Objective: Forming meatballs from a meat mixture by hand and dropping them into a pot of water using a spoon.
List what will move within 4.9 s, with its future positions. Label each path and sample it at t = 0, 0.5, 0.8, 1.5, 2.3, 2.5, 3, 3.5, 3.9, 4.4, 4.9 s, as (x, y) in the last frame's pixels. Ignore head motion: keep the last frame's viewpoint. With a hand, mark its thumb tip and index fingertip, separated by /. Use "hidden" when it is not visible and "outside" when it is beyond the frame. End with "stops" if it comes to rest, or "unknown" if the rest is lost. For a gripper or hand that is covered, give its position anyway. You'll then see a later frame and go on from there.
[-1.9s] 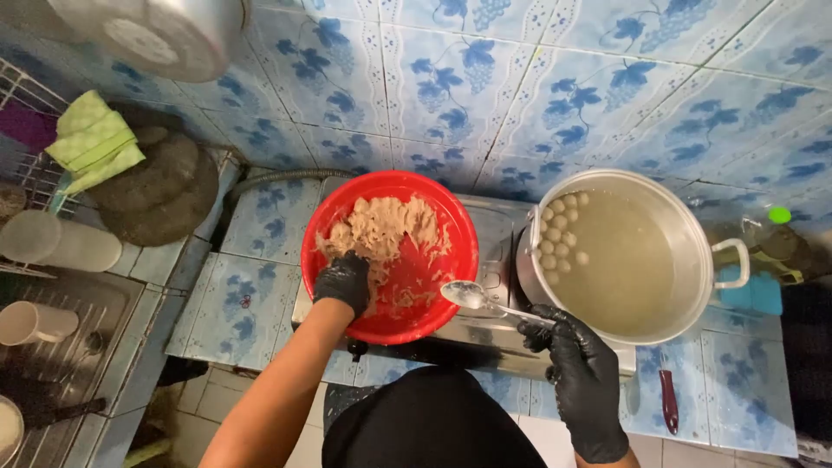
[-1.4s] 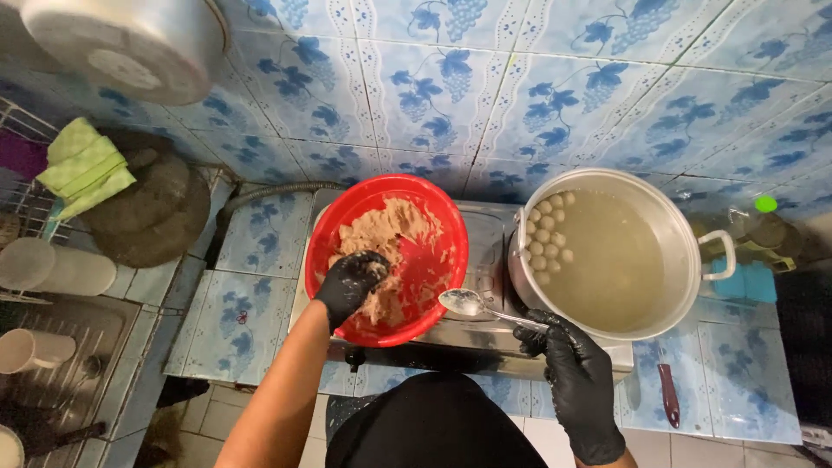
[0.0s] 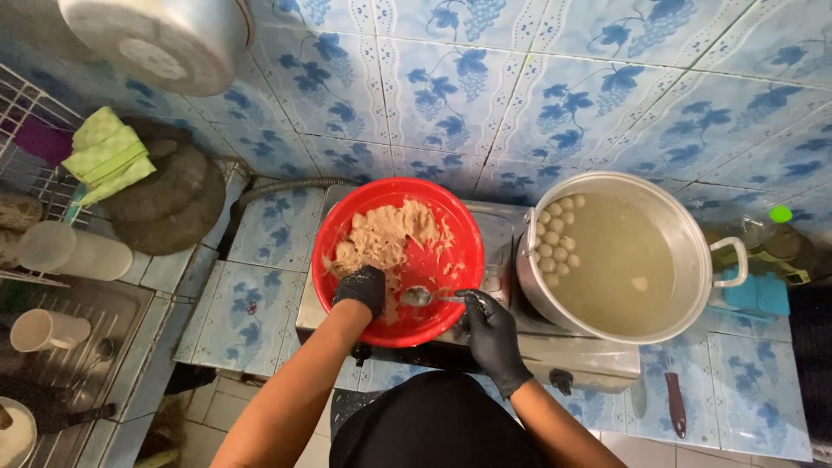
metal spoon: (433, 298) (454, 275) (452, 276) (458, 287) (465, 295) (465, 283) (461, 280) (449, 283) (442, 291) (437, 302) (447, 294)
small meatball: hidden hidden hidden hidden (380, 262) (385, 266) (384, 259) (402, 282) (407, 289) (409, 295) (402, 294)
left hand: (382, 295)/(380, 266) (393, 282)/(386, 272) (366, 246)/(389, 248) (372, 256)/(381, 243) (402, 254)/(403, 252) (410, 257)/(397, 276) (395, 256)/(399, 267) (418, 274)/(410, 290) (420, 277)/(415, 293) (426, 281)/(424, 291) (424, 299)/(430, 280)
right hand: (463, 297)/(451, 293) (485, 292)/(477, 278) (485, 293)/(476, 279) (498, 309)/(488, 295) (527, 314)/(507, 302) (532, 308)/(512, 290) (539, 312)/(518, 292) (507, 307)/(487, 295) (498, 319)/(481, 305) (482, 327)/(466, 316) (505, 288)/(491, 298)

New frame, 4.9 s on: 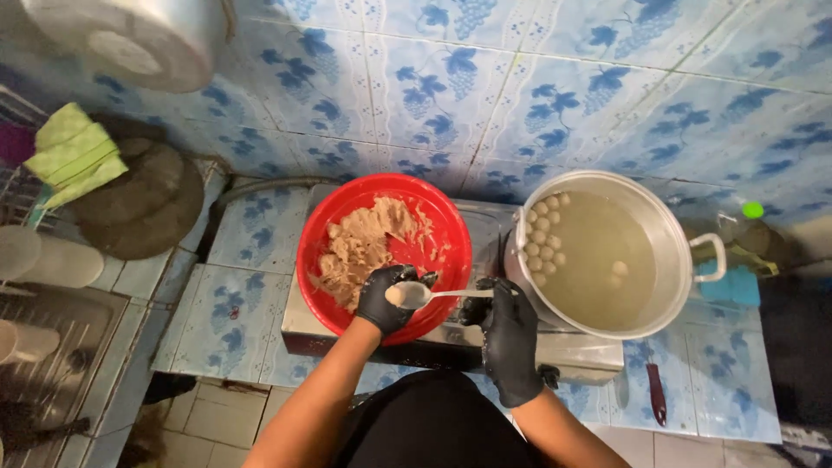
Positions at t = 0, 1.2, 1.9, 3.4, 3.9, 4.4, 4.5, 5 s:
metal spoon: (439, 294) (666, 250) (421, 307) (460, 309) (458, 310) (439, 311) (444, 315) (459, 317)
left hand: (414, 298)/(420, 279) (373, 270)/(392, 254) (364, 249)/(381, 239) (361, 257)/(374, 262) (391, 264)/(383, 277) (384, 266)/(367, 285) (385, 267)/(372, 286) (402, 276)/(392, 279)
right hand: (497, 286)/(483, 297) (707, 294)/(680, 297) (476, 324)/(465, 316) (509, 337)/(498, 322) (513, 340)/(509, 323) (485, 354)/(489, 328) (503, 340)/(492, 321) (526, 339)/(509, 322)

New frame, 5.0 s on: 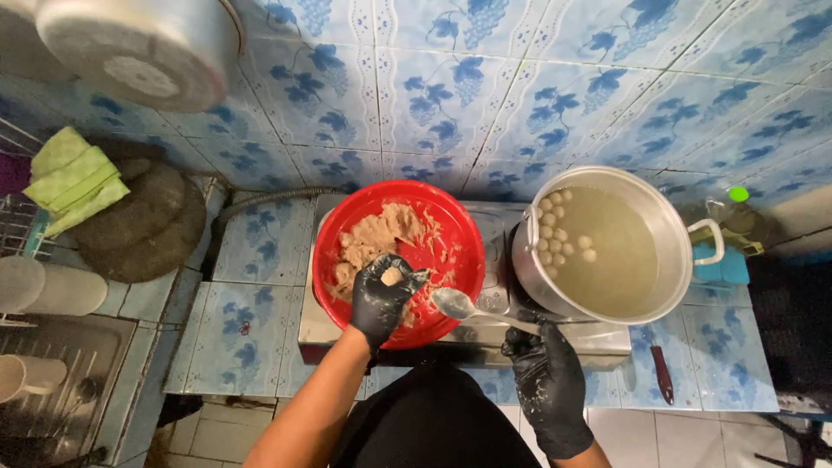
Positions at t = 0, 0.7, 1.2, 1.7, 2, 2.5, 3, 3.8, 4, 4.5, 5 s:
metal spoon: (481, 312) (441, 304) (428, 317) (445, 312) (440, 315) (627, 281) (629, 267) (531, 296) (515, 301) (458, 297) (433, 301)
small meatball: (391, 276) (395, 300) (394, 301) (403, 302) (399, 311) (588, 258) hidden hidden hidden hidden hidden
small meatball: hidden hidden hidden hidden hidden hidden hidden hidden (389, 268) (398, 288) (406, 295)
left hand: (423, 276)/(413, 280) (415, 290)/(404, 304) (419, 288)/(407, 307) (424, 301)/(415, 310) (427, 310)/(422, 305) (415, 291)/(406, 293) (415, 283)/(407, 279) (397, 281)/(394, 277) (402, 262)/(408, 268) (417, 280)/(401, 299) (416, 289)/(415, 300)
right hand: (549, 327)/(530, 313) (499, 332)/(477, 320) (468, 351)/(458, 335) (495, 318)/(474, 319) (497, 309)/(482, 316) (675, 301)/(657, 289) (660, 291)/(645, 275) (593, 326)/(575, 311) (576, 329)/(557, 314) (511, 327)/(496, 311) (477, 327)/(466, 314)

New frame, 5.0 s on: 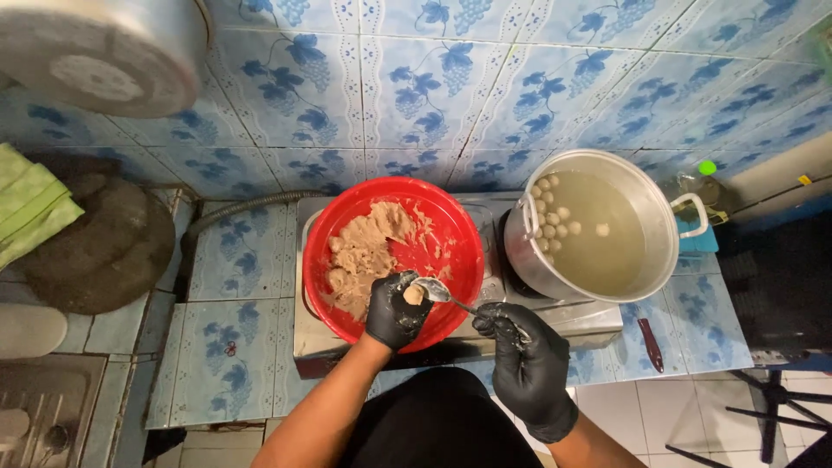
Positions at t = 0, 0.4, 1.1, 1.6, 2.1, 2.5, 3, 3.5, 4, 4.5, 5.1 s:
metal spoon: (455, 300) (457, 301) (474, 305) (646, 267) (645, 258) (634, 269) (472, 285) (465, 291) (470, 284) (451, 283) (453, 288)
small meatball: (413, 295) (415, 294) (426, 302) (618, 247) (620, 252) hidden hidden hidden hidden hidden hidden
left hand: (425, 288)/(424, 299) (422, 292)/(415, 305) (426, 296)/(415, 306) (424, 281)/(402, 272) (424, 275)/(415, 294) (391, 275)/(391, 294) (355, 283)/(354, 299) (347, 287)/(344, 302) (348, 276)/(343, 291) (352, 275)/(344, 292) (407, 254)/(393, 276)
right hand: (506, 322)/(491, 310) (505, 306)/(492, 298) (533, 300)/(515, 299) (693, 297)/(672, 279) (664, 284)/(656, 267) (705, 297)/(686, 287) (501, 316)/(487, 314) (486, 325)/(472, 299) (502, 330)/(492, 295) (487, 331)/(480, 299) (482, 319)/(475, 296)

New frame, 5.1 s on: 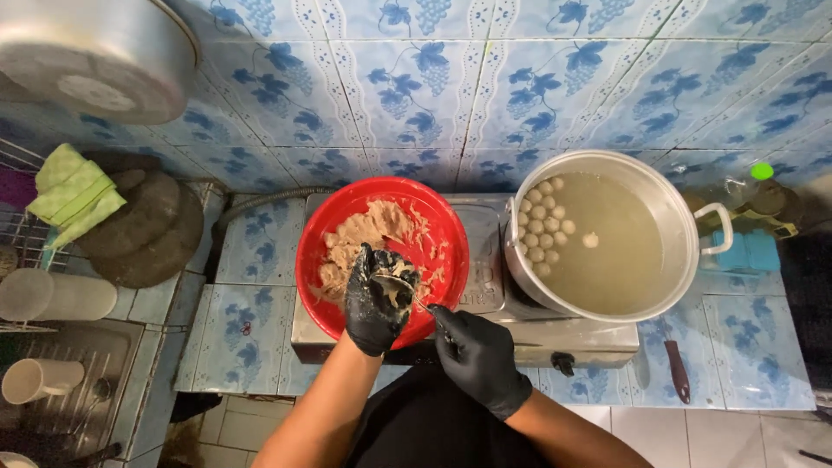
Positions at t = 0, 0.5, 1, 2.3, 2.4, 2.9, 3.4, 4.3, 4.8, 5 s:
metal spoon: (413, 298) (453, 300) (477, 302) (453, 305) (468, 293) (495, 304) (497, 309) (484, 329) (480, 334) (478, 333)
small meatball: hidden hidden hidden (388, 298) (380, 287) hidden hidden (364, 277) stops
left hand: (379, 259)/(362, 280) (392, 264)/(373, 286) (358, 253)/(358, 246) (402, 290)/(391, 306) (401, 280)/(391, 296) (422, 294)/(418, 287) (423, 276)/(425, 275) (387, 272)/(381, 283) (389, 276)/(373, 293) (359, 266)/(381, 284)
right hand: (442, 331)/(433, 308) (480, 338)/(470, 314) (505, 342)/(495, 319) (519, 322)/(491, 309) (537, 316)/(507, 306) (559, 318)/(537, 303) (559, 319)/(538, 303) (542, 337)/(525, 319) (539, 354)/(523, 333) (539, 357)/(526, 334)

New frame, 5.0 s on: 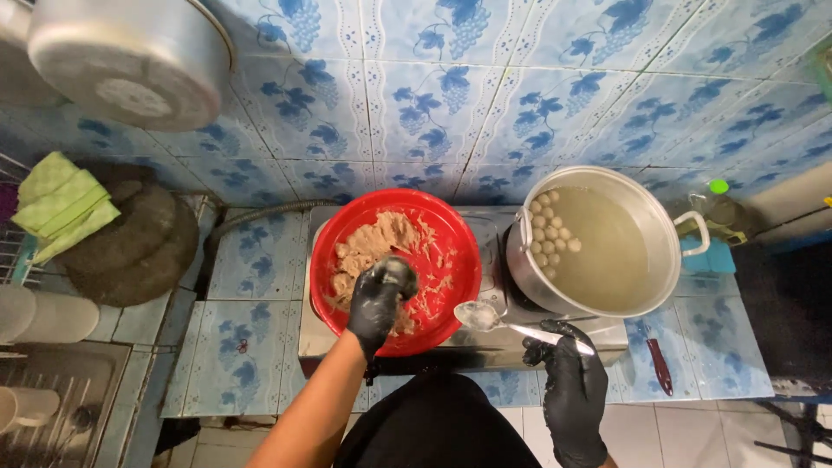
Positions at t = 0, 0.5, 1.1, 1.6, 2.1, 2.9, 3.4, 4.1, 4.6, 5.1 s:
metal spoon: (507, 325) (462, 311) (427, 329) (449, 316) (611, 279) (663, 252) (554, 306) (443, 287) (420, 296) (409, 291)
small meatball: (391, 276) (391, 299) (406, 312) (406, 316) (565, 266) (620, 253) hidden hidden hidden hidden
left hand: (391, 265)/(408, 283) (413, 290)/(394, 312) (430, 307)/(430, 311) (445, 316)/(434, 322) (441, 292)/(425, 306) (437, 284)/(427, 300) (362, 250)/(377, 252) (336, 245)/(362, 241) (337, 262)/(356, 262) (391, 228)/(406, 238)
right hand: (568, 342)/(551, 323) (525, 339)/(502, 323) (463, 357)/(453, 341) (506, 310)/(500, 347) (672, 280)/(658, 284) (705, 288)/(686, 292) (622, 325)/(609, 315) (455, 316)/(449, 324) (436, 334)/(428, 303) (431, 343)/(421, 307)

